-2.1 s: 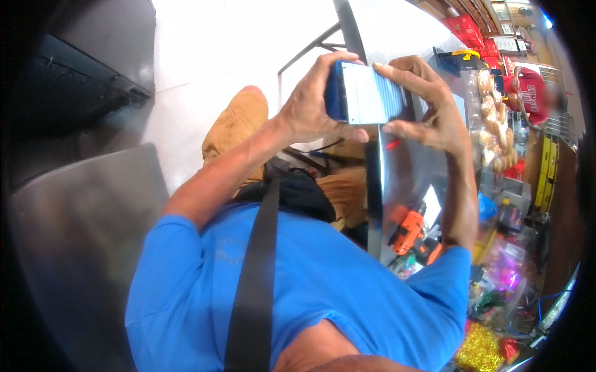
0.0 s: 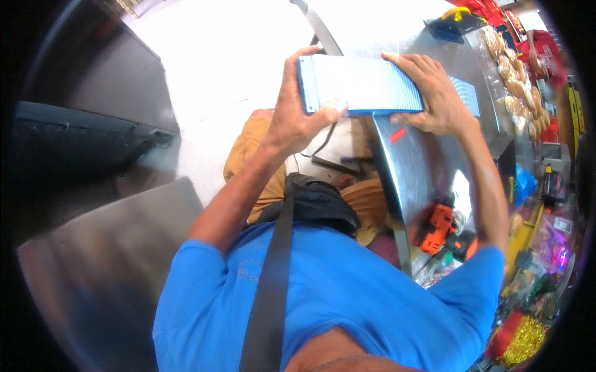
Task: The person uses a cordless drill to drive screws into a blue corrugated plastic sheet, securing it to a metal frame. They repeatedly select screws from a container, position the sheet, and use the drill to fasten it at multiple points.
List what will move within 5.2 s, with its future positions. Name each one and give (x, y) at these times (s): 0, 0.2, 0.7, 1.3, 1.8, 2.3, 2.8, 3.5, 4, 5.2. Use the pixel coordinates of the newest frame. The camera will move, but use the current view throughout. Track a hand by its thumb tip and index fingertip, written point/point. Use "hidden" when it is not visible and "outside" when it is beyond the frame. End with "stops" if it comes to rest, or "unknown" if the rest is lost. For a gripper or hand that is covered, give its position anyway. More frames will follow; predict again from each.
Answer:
blue ribbed plastic panel with frame: (391, 88) (379, 90) (386, 92) (388, 99) (388, 91) (389, 71) (400, 77) (401, 92) (400, 85) (405, 86)
small metal screw: hidden hidden hidden hidden hidden hidden (458, 108) (387, 126) (358, 133) hidden
left hand: (345, 113)/(312, 48) (348, 115)/(322, 60) (355, 112)/(333, 71) (350, 107)/(353, 74) (313, 89)/(314, 61) (310, 102)/(308, 70) (314, 115)/(311, 81) (353, 132)/(342, 94) (363, 133)/(351, 94) (356, 132)/(347, 92)
right hand: (392, 125)/(386, 55) (379, 124)/(376, 55) (349, 80)/(359, 64) (345, 97)/(356, 55) (326, 72)/(340, 37) (459, 108)/(461, 90) (457, 110)/(461, 104) (399, 126)/(402, 118) (368, 135)/(367, 127) (359, 143)/(361, 130)

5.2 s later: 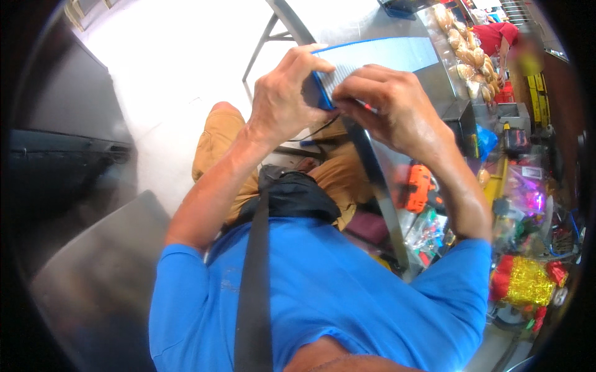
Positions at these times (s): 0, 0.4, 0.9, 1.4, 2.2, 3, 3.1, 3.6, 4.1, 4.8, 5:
blue ribbed plastic panel with frame: (382, 58) (369, 53) (371, 54) (380, 64) (372, 57) (368, 60) (368, 60) stops
orange cordless drill: (419, 189) (419, 189) (419, 189) (417, 193) (475, 99) (471, 88) (470, 87) (467, 82) (466, 81) (465, 75) (462, 74)
left hand: (334, 106)/(328, 65) (320, 99)/(313, 59) (298, 80)/(286, 51) (329, 103)/(327, 70) (339, 97)/(332, 67) (343, 99)/(335, 70) stops
right hand: (348, 111)/(349, 99) (326, 94)/(318, 79) (311, 96)/(311, 88) (423, 207)/(432, 175) (470, 149)/(482, 83) (469, 129)/(472, 86) (468, 130)/(471, 86) (467, 121)/(464, 82) (461, 119)/(454, 77) (459, 125)/(456, 92) (457, 122)/(454, 89)

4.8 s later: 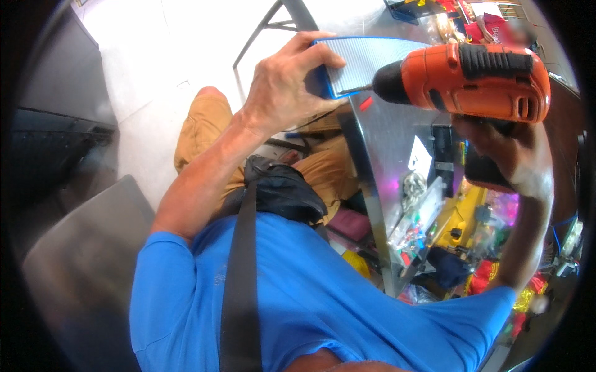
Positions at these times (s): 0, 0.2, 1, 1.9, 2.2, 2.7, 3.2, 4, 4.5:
blue ribbed plastic panel with frame: (368, 57) (368, 57) (367, 55) (376, 57) (386, 61) (376, 59) (375, 61) (361, 53) (360, 56)
orange cordless drill: (473, 88) (470, 87) (468, 89) (485, 137) (399, 144) (385, 145) stops
right hand: (461, 135)/(460, 103) (459, 132)/(458, 99) (460, 130)/(456, 91) (460, 161)/(484, 110) (393, 163)/(415, 130) (376, 119)/(374, 90) (419, 47)/(436, 40) (413, 70)/(400, 30) (417, 77)/(405, 39)

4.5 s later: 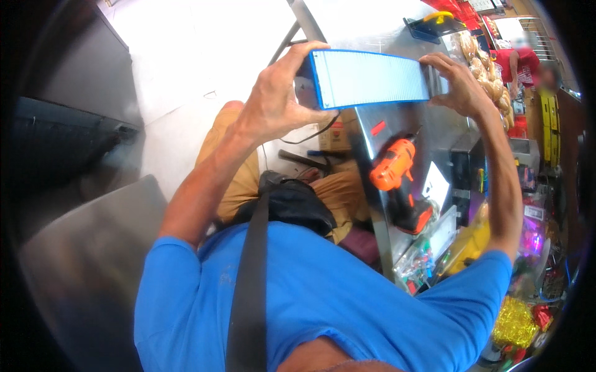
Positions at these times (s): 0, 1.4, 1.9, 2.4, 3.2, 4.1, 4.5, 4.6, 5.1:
blue ribbed plastic panel with frame: (374, 78) (386, 61) (380, 74) (383, 74) (373, 73) (282, 91) (282, 99) (283, 100) (313, 63)
left hand: (333, 111)/(328, 50) (300, 95)/(302, 60) (303, 85)/(300, 49) (322, 91)/(302, 27) (279, 132)/(251, 67) (240, 173)/(219, 137) (245, 166)/(231, 109) (243, 167)/(224, 118) (231, 127)/(208, 56)
right hand: (434, 100)/(422, 59) (306, 93)/(292, 86) (398, 212)/(423, 180) (447, 102)/(446, 102) (441, 67)/(419, 58) (296, 79)/(338, 43) (347, 35)/(352, 23) (352, 35)/(357, 26) (423, 57)/(408, 54)

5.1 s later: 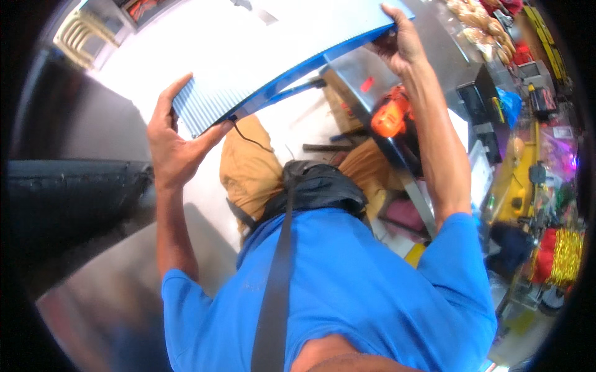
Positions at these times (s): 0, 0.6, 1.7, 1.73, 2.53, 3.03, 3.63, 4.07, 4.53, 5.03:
blue ribbed plastic panel with frame: (284, 51) (350, 36) (334, 30) (334, 30) (329, 32) (323, 33) stops
orange cordless drill: (393, 116) (398, 117) outside outside (367, 6) outside outside outside outside outside
left hand: (231, 125)/(195, 77) (308, 65)/(269, 26) (334, 67)/(296, 26) (334, 68)/(296, 26) (332, 71)/(294, 27) (334, 69)/(295, 26) (333, 67)/(295, 25) (332, 68)/(298, 25) (333, 68)/(297, 25) (334, 70)/(304, 35)
right hand: (384, 8)/(374, 12) (416, 154)/(423, 103) (444, 59)/(442, 15) (447, 62)/(442, 16) (422, 61)/(414, 13) (407, 40)/(394, 10) (385, 26)/outside (403, 40)/(381, 6) stops

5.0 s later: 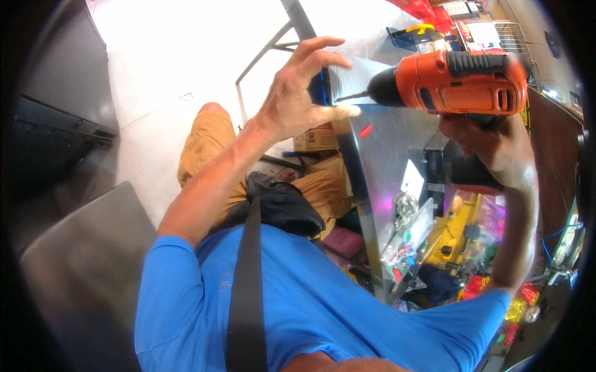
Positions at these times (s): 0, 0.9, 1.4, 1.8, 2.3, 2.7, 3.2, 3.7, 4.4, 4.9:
blue ribbed plastic panel with frame: (363, 74) (377, 80) (376, 77) (375, 69) (378, 64) (395, 79) (377, 80) (370, 73) (365, 64) (362, 58)
orange cordless drill: (459, 90) (420, 170) (391, 148) stops
left hand: (355, 112)/(349, 70) (349, 110)/(340, 72) (350, 106)/(342, 65) (345, 105)/(342, 56) (348, 110)/(345, 57) (343, 108)/(345, 58) (284, 77)/(290, 48) (280, 76)/(281, 39) (287, 74)/(288, 38) (292, 68)/(291, 34)
right hand: (444, 128)/(439, 95) (407, 187)/(432, 145) (397, 159)/(405, 138) (345, 100)/(348, 91) (340, 108)/(346, 93) (352, 113)/(351, 105) (290, 77)/(291, 70) (277, 48)/(286, 45) (268, 25)/(273, 15) (266, 7)/(283, 2)

